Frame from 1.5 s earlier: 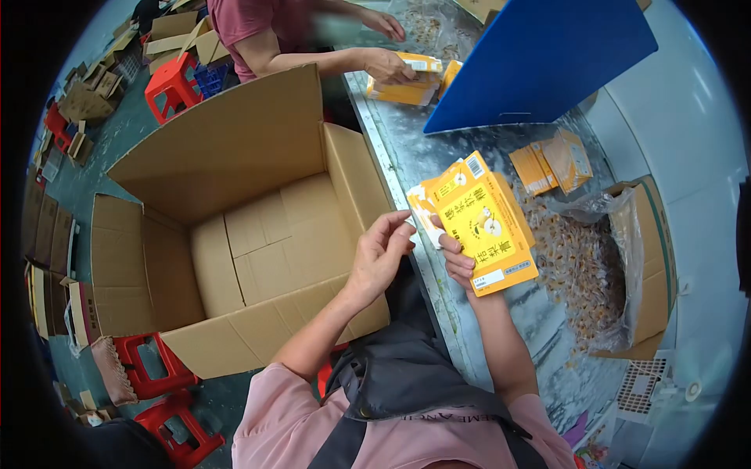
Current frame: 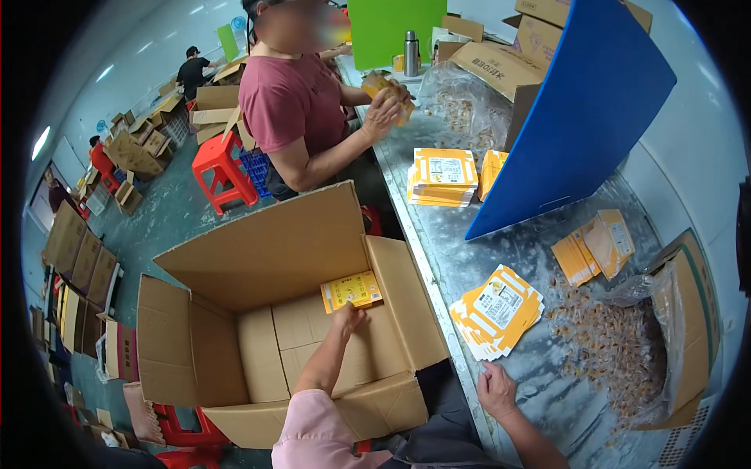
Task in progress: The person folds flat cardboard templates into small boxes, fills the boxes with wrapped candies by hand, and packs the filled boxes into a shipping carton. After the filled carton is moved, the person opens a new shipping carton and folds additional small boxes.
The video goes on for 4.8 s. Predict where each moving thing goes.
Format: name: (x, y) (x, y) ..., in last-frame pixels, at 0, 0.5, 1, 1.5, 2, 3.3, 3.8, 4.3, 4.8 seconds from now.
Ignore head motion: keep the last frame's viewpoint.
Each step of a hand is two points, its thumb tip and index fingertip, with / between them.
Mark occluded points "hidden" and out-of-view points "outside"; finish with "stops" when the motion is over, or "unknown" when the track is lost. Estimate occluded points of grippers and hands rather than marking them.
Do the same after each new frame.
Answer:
flat yellow box template: hidden hidden hidden hidden (553, 401) (561, 439) (558, 432) (558, 423) (562, 421)
left hand: (347, 299)/(349, 300) (385, 289)/(367, 266) (494, 295)/(483, 286) (499, 294)/(487, 285) (547, 396)/(547, 377) (555, 444)/(556, 423) (550, 422)/(550, 415) (542, 407)/(542, 403) (536, 411)/(540, 411)
right hand: (481, 376)/(486, 366) (486, 377)/(487, 370) (522, 331)/(521, 332) (523, 328)/(531, 324) (556, 408)/(553, 401) (555, 445)/(558, 436) (553, 456)/(559, 439) (547, 458)/(574, 437) (559, 457)/(568, 443)

